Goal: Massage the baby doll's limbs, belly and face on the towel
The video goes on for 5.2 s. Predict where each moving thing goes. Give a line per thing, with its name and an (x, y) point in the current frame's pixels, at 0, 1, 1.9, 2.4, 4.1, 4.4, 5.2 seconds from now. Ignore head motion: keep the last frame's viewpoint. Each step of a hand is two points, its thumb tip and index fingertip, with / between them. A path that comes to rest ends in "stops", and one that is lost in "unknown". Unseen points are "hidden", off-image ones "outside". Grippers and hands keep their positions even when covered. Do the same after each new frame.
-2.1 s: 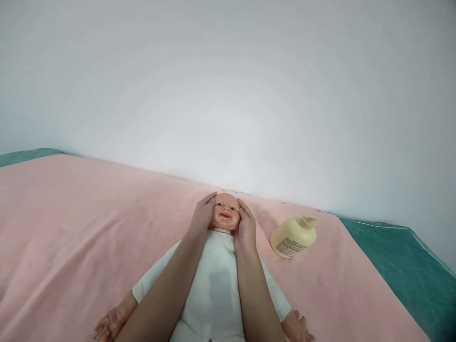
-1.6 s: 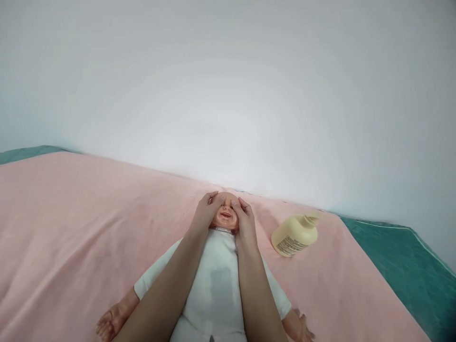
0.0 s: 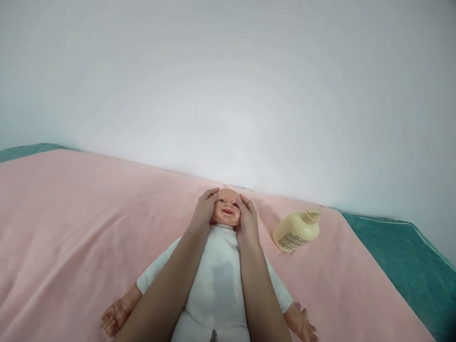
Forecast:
left hand: (218, 194)/(220, 189) (222, 193)/(219, 189) (225, 193)/(219, 189) (215, 194)/(219, 189) (218, 205)/(216, 197) (225, 217)/(213, 196) (216, 208)/(211, 195)
right hand: (237, 198)/(239, 195) (238, 198)/(240, 195) (236, 197)/(239, 195) (240, 200)/(240, 195) (245, 207)/(240, 199) (230, 216)/(242, 200) (241, 212)/(243, 201)

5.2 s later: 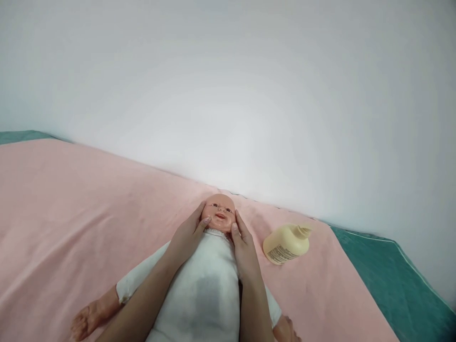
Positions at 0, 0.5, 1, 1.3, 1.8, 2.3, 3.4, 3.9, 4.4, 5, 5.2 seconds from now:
left hand: (208, 215)/(204, 200) (215, 224)/(205, 201) (209, 216)/(204, 200) (206, 212)/(204, 201) (215, 223)/(205, 201) (210, 216)/(205, 200) (211, 217)/(204, 200) (211, 215)/(205, 200) (215, 223)/(206, 200) (204, 212)/(203, 201) (209, 214)/(204, 200)
right hand: (234, 221)/(236, 209) (221, 224)/(236, 207) (229, 221)/(236, 208) (233, 221)/(237, 208) (221, 223)/(236, 207) (229, 221)/(236, 209) (228, 221)/(236, 208) (230, 220)/(236, 208) (222, 223)/(236, 207) (234, 220)/(236, 209) (229, 220)/(236, 208)

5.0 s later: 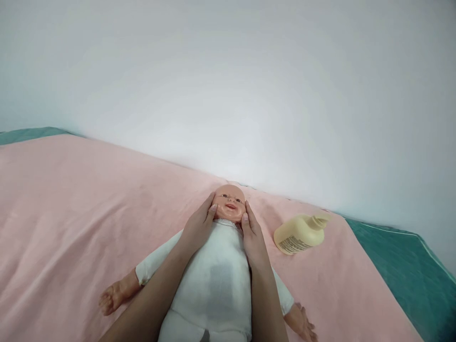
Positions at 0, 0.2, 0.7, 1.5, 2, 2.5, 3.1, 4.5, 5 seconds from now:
left hand: (215, 203)/(213, 192) (219, 205)/(213, 191) (223, 212)/(214, 191) (216, 202)/(213, 192) (225, 213)/(214, 191) (216, 204)/(213, 191) (213, 200)/(202, 183) (322, 213)/(315, 209) unknown
right hand: (244, 210)/(246, 200) (240, 211)/(246, 199) (234, 214)/(246, 200) (246, 210)/(246, 200) (232, 214)/(246, 199) (243, 211)/(246, 200) (252, 211)/(252, 200) (337, 235)/(329, 213) (237, 225)/(219, 202)

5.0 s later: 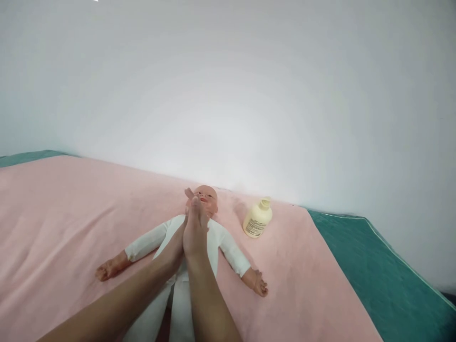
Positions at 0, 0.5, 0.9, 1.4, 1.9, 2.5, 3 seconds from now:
right hand: (195, 198)/(187, 189) (161, 236)/(184, 207) (156, 258)/(163, 229) (197, 258)/(213, 221) (199, 259)/(219, 217) (152, 280)/(157, 248) (187, 244)/(203, 218)

